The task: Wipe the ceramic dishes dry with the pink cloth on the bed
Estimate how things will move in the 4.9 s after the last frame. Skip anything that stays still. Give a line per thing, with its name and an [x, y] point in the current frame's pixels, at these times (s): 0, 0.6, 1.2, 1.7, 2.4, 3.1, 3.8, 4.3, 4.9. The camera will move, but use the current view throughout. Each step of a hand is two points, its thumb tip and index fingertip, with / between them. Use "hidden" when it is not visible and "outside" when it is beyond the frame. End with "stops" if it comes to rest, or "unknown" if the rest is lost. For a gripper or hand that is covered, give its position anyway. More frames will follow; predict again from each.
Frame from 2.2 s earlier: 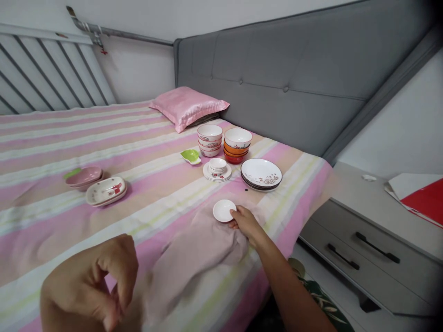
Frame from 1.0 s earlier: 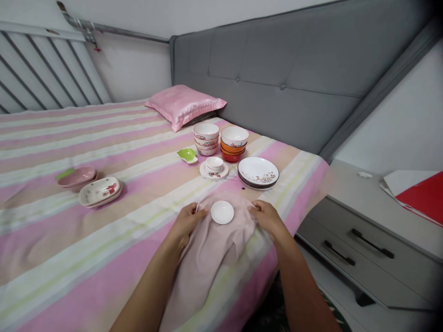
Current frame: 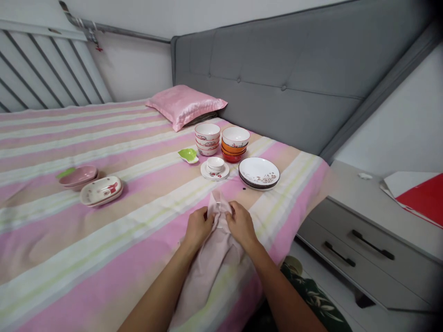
small white ceramic dish: [220, 210] [220, 214] [219, 204] [214, 200] [217, 204] stops
left hand: [215, 213]/[214, 220] [212, 214]/[218, 212] [214, 206]/[216, 211] [214, 206]/[211, 203] [214, 207]/[213, 205] [218, 214]/[221, 219] [217, 208]/[222, 215] [219, 211]/[222, 207] [219, 212]/[221, 212]
right hand: [229, 212]/[226, 209] [227, 211]/[222, 211] [226, 205]/[225, 206] [223, 207]/[223, 199] [223, 211]/[222, 211] [232, 206]/[229, 208] [230, 205]/[228, 209] [227, 209]/[223, 205] [225, 213]/[224, 210]

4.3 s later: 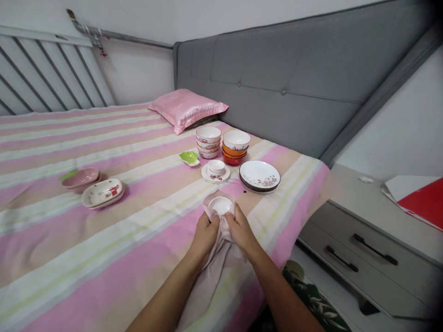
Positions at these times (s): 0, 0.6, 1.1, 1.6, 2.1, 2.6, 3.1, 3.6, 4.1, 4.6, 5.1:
small white ceramic dish: [221, 207] [220, 208] [221, 209] [219, 208] [217, 208] [215, 207] [210, 210] [220, 214] [221, 220] [224, 233] [223, 217]
pink cloth: [212, 264] [211, 264] [210, 264] [202, 270] [203, 268] [205, 263] [205, 261] [205, 266] [204, 268] [202, 274] [207, 270]
left hand: [220, 214]/[223, 210] [221, 215]/[222, 215] [218, 213]/[221, 223] [218, 223]/[215, 236] [218, 218]/[217, 231] [210, 206]/[212, 218] [205, 205]/[208, 212] [215, 209]/[217, 218] [215, 213]/[219, 218] [218, 222]/[222, 226] [217, 213]/[221, 219]
right hand: [229, 212]/[224, 208] [226, 216]/[225, 213] [231, 212]/[229, 212] [226, 223]/[223, 224] [226, 219]/[221, 221] [219, 215]/[218, 215] [246, 201]/[247, 196] [226, 213]/[220, 204] [228, 215]/[222, 198] [227, 221]/[223, 198] [231, 213]/[230, 194]

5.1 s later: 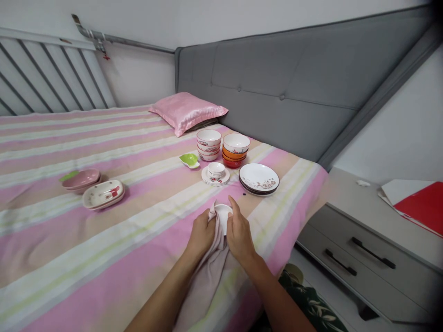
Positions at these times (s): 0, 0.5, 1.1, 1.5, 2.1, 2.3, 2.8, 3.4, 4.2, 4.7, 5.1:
right hand: [231, 215]/[230, 196] [226, 216]/[222, 216] [231, 211]/[225, 211] [228, 212]/[226, 211] [233, 212]/[225, 210] [231, 211]/[226, 213] [226, 215]/[224, 210] [233, 211]/[228, 211] [230, 213]/[224, 211] [227, 213]/[227, 214] [230, 213]/[226, 207]

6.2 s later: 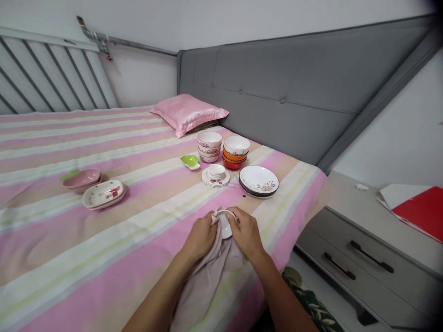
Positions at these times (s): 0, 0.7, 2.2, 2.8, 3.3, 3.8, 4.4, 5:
small white ceramic dish: [226, 224] [223, 218] [225, 225] [224, 218] [222, 219] [226, 223] [224, 214] [226, 222]

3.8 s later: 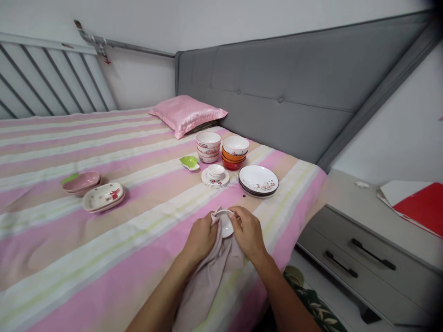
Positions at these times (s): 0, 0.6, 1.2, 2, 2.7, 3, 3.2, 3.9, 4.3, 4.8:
small white ceramic dish: [226, 223] [223, 215] [226, 222] [224, 224] [222, 216] [222, 214] [221, 215] [222, 215] [217, 215] [215, 216]
left hand: [218, 220]/[223, 224] [216, 215]/[220, 222] [220, 220]/[226, 223] [216, 221]/[221, 223] [215, 215]/[220, 220] [216, 214]/[221, 217] [216, 215]/[220, 224] [218, 217]/[223, 222] [217, 217]/[212, 213] [210, 210]/[211, 213]
right hand: [232, 214]/[227, 213] [226, 214]/[227, 214] [233, 213]/[225, 211] [231, 216]/[226, 215] [231, 212]/[229, 213] [227, 213]/[228, 213] [225, 215]/[226, 214] [229, 214]/[228, 213] [221, 224]/[217, 217] [220, 227]/[214, 214]

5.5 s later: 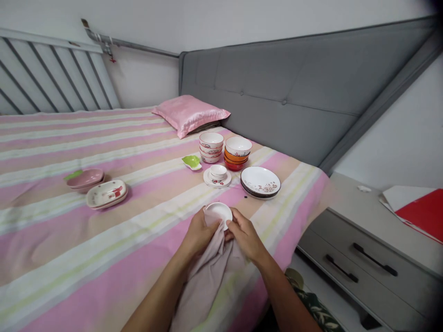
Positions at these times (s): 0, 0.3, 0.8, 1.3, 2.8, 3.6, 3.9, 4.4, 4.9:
left hand: [222, 218]/[220, 210] [218, 215]/[215, 208] [210, 211]/[215, 213] [220, 221]/[218, 209] [218, 214]/[215, 209] [220, 216]/[220, 211] [215, 211]/[217, 212] [215, 213]/[221, 213] [224, 217]/[226, 210]
right hand: [227, 220]/[221, 209] [225, 225]/[217, 209] [225, 223]/[218, 209] [228, 222]/[220, 209] [227, 225]/[218, 207] [230, 222]/[221, 207] [227, 223]/[219, 207] [231, 217]/[224, 208] [235, 213]/[232, 208]

